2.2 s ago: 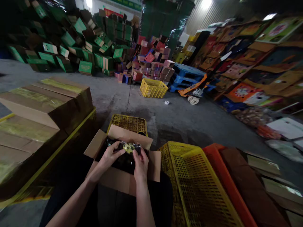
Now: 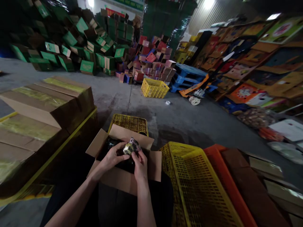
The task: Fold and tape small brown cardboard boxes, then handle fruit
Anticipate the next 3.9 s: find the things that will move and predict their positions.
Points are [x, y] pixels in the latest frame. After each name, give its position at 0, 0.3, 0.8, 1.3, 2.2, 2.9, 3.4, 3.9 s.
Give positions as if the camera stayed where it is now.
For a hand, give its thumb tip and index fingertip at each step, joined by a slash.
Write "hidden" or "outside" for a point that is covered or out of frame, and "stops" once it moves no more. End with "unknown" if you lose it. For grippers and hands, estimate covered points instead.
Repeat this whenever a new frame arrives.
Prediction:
plastic-wrapped fruit pack with yellow-green label: [131, 147] [132, 150] [134, 150] [132, 151] [130, 154] [149, 154] [149, 153] hidden
plastic-wrapped fruit pack with yellow-green label: hidden hidden hidden hidden hidden [130, 156] [130, 155] [125, 148]
left hand: [129, 156]/[129, 143] [130, 158]/[131, 147] [128, 153]/[128, 146] [126, 148]/[125, 142] [127, 151]/[128, 142] [133, 160]/[134, 152] [129, 148]/[131, 150] [124, 139]/[126, 141]
right hand: [133, 152]/[133, 146] [137, 151]/[136, 146] [142, 150]/[142, 146] [140, 150]/[141, 148] [129, 162]/[134, 147] [145, 157]/[150, 148] [148, 155]/[152, 147] [137, 161]/[138, 157]

